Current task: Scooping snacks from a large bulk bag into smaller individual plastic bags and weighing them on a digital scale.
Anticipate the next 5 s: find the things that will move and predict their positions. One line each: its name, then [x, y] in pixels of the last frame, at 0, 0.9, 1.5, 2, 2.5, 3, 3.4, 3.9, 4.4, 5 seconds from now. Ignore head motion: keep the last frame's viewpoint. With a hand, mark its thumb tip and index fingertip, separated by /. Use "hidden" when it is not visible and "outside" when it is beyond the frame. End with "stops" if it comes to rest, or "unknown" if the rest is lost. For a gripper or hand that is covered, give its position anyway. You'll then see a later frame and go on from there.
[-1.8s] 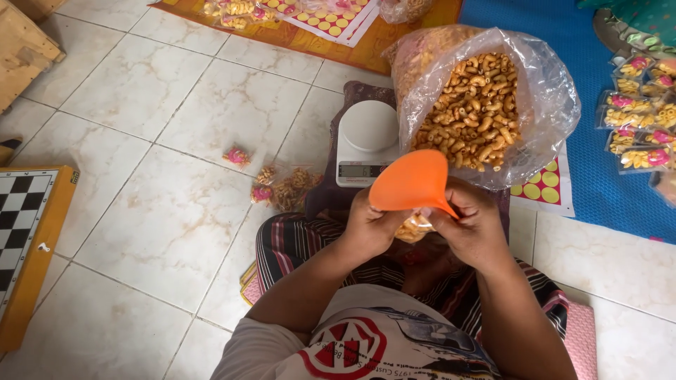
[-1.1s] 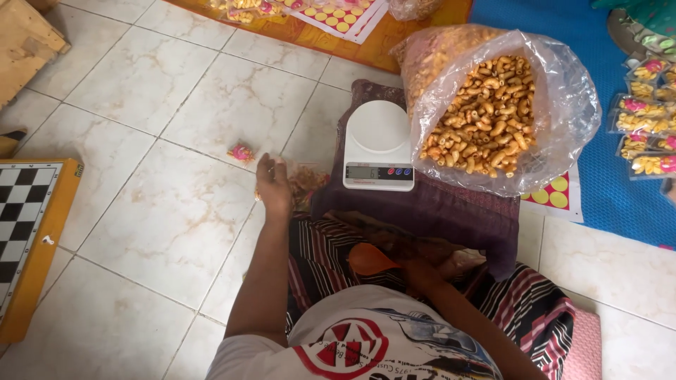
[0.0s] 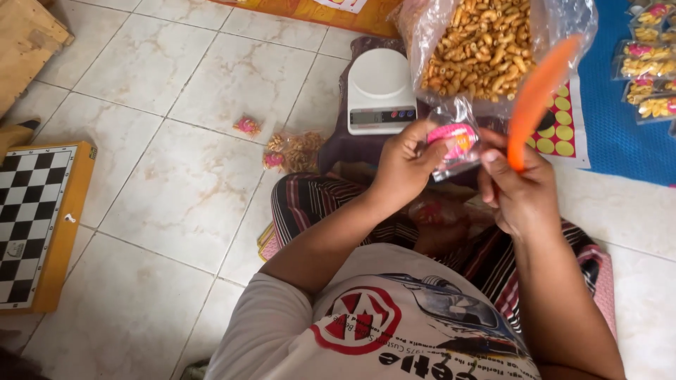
orange plastic scoop: [537, 95] [488, 130] [405, 197] [405, 171] [419, 156] [434, 140] [541, 132] [597, 64] [463, 154] [566, 62]
small plastic bag with pink label: [453, 142] [407, 106] [273, 170] [332, 133] [354, 125] [361, 143] [452, 135] [445, 109] [437, 105] [433, 111]
left hand: [445, 151]/[446, 136] [413, 102]/[404, 82] [271, 165]/[267, 157] [324, 121]/[323, 116] [348, 124]/[345, 106] [358, 145]/[357, 137] [440, 130]/[441, 124] [426, 100]/[430, 110] [421, 95]/[426, 100] [432, 94]/[464, 67]
right hand: [489, 157]/[486, 137] [471, 168]/[461, 161] [425, 212]/[422, 199] [431, 195]/[418, 191] [423, 186]/[412, 187] [407, 183]/[390, 164] [482, 143]/[481, 144] [480, 111]/[491, 100] [451, 117]/[459, 108] [468, 108]/[461, 65]

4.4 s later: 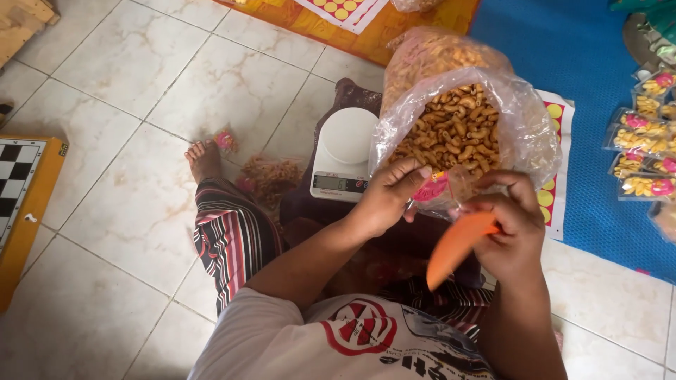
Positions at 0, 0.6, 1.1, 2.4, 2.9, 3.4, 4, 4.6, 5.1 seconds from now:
orange plastic scoop: [458, 245] [567, 180] [470, 139] [474, 125] [485, 132] [473, 128] [468, 138] [501, 129] [456, 126]
small plastic bag with pink label: [439, 188] [434, 197] [422, 185] [418, 179] [428, 168] [431, 160] [434, 158] [431, 153] [443, 179]
left hand: [425, 172]/[429, 178] [436, 190]/[470, 164] [415, 180]/[427, 164] [411, 131]/[445, 138] [441, 132]/[451, 144] [446, 132]/[452, 122] [431, 124]/[431, 104] [452, 168]/[436, 97] [452, 186]/[452, 164]
right hand: [451, 205]/[459, 200] [468, 198]/[467, 156] [507, 191]/[511, 160] [521, 170]/[520, 148] [539, 178]/[536, 156] [535, 168]/[519, 148] [531, 171]/[522, 163] [516, 177]/[531, 152] [463, 168]/[465, 152]

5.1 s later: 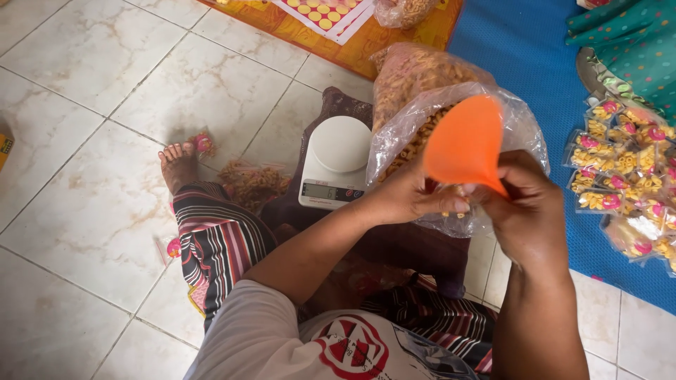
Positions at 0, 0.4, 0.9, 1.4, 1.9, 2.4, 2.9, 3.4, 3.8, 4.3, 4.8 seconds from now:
orange plastic scoop: [467, 145] [505, 135] [512, 166] [429, 145] [476, 147] [476, 142] [482, 147] [506, 133] [507, 139] [479, 154] [431, 189]
small plastic bag with pink label: [450, 196] [470, 194] [417, 181] [388, 190] [413, 185] [428, 171] [430, 166] [436, 178] [447, 182] [451, 188] [416, 221]
left hand: [460, 205]/[460, 182] [461, 182]/[480, 166] [411, 163]/[438, 141] [374, 167]/[405, 148] [408, 161]/[422, 152] [419, 145]/[429, 135] [419, 145]/[435, 131] [424, 166]/[442, 144] [431, 196]/[453, 165] [417, 178]/[424, 180] [419, 196]/[444, 168]
right hand: [470, 187]/[474, 172] [496, 178]/[495, 161] [570, 210]/[568, 182] [459, 178]/[454, 163] [524, 197]/[522, 181] [528, 188]/[520, 177] [544, 197]/[533, 184] [515, 192]/[528, 169] [483, 177]/[494, 154] [484, 169]/[491, 151] [458, 198]/[445, 180]

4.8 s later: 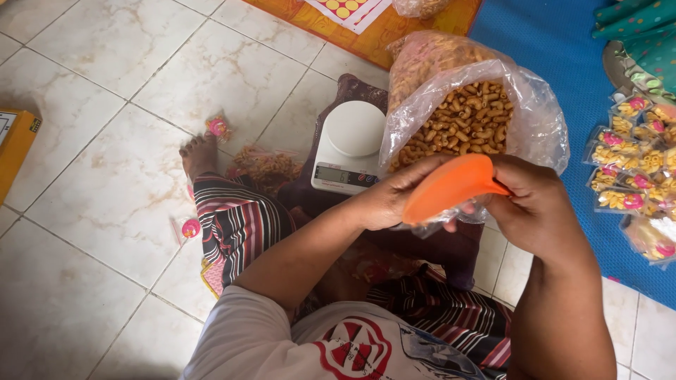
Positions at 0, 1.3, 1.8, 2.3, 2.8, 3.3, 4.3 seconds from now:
orange plastic scoop: [452, 187] [491, 136] [500, 133] [497, 126] [511, 132] [501, 142] [525, 146]
small plastic bag with pink label: [435, 220] [433, 185] [447, 169] [449, 164] [451, 169] [461, 199] [470, 196]
left hand: [440, 194]/[467, 165] [436, 166]/[447, 149] [446, 141]/[465, 143] [436, 127]/[459, 133] [441, 142]/[469, 126] [443, 185]/[477, 134] [447, 220]/[478, 169]
right hand: [481, 197]/[468, 177] [542, 188]/[540, 165] [564, 185]/[549, 166] [562, 173]/[550, 155] [572, 179]/[580, 161] [495, 183]/[502, 168] [514, 207]/[516, 194]

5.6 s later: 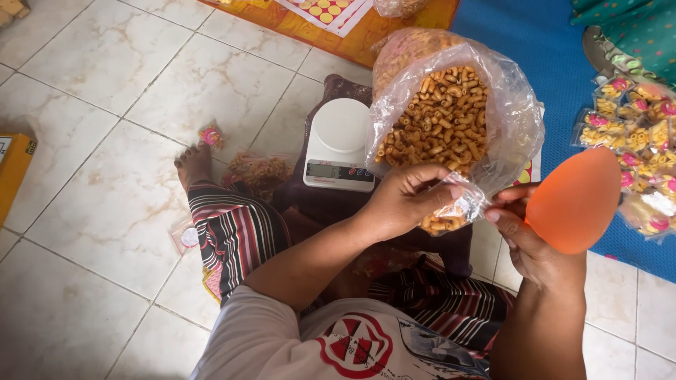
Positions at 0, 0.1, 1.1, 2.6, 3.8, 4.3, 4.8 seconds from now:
orange plastic scoop: [571, 201] [575, 204] [508, 221] [354, 249] [534, 191] [509, 212] [540, 237]
small plastic bag with pink label: [451, 209] [454, 206] [464, 230] [269, 201] stops
small plastic bag with pink label: [186, 236] [186, 236] [186, 236] hidden [412, 210] [495, 263] [524, 223]
left hand: [457, 195]/[461, 194] [454, 194]/[458, 188] [465, 214]/[471, 220] [193, 205]/[175, 193] [416, 206]/[424, 173] [418, 159]/[433, 137] [427, 182]/[441, 165]
right hand: [499, 219]/[513, 198] [497, 216]/[515, 196] [464, 230]/[475, 223] [368, 261]/[367, 248] [445, 208]/[449, 176] [443, 221]/[448, 215] [470, 217]/[471, 201]

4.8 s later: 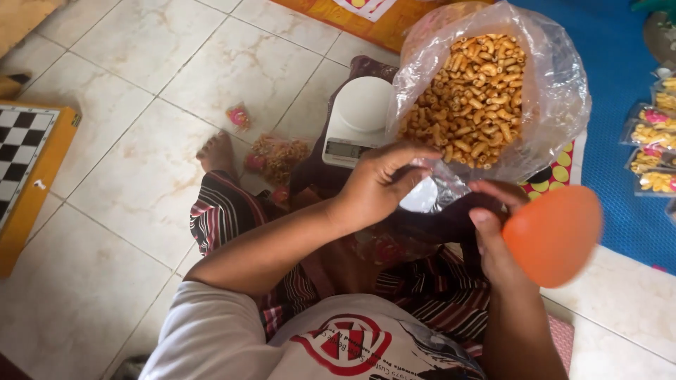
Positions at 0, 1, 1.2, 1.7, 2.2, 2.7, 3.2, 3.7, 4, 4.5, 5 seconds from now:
orange plastic scoop: [552, 235] [534, 189] [483, 175] [464, 71] [448, 82] [472, 92] [497, 95] [509, 91] [502, 84] [511, 86] [510, 91]
small plastic bag with pink label: [431, 190] [422, 242] [407, 228] [403, 227] [423, 258] [417, 180] [429, 144] [445, 115] [449, 108] [447, 80] [442, 72]
left hand: [428, 172]/[441, 153] [425, 219]/[418, 218] [426, 214]/[402, 206] [440, 230]/[436, 227] [439, 262]/[456, 238] [429, 185]/[437, 151] [443, 110]/[463, 126] [464, 86]/[478, 97] [466, 84]/[463, 73] [477, 115]/[449, 48] [468, 106]/[445, 45]
right hand: [475, 210]/[479, 194] [456, 210]/[459, 220] [478, 212]/[476, 183] [489, 104]/[496, 90] [471, 109]/[472, 105] [514, 133]/[510, 121] [557, 147]/[556, 124] [572, 136]/[569, 119] [574, 118]/[560, 109] [593, 115]/[575, 104] [583, 130]/[569, 125]

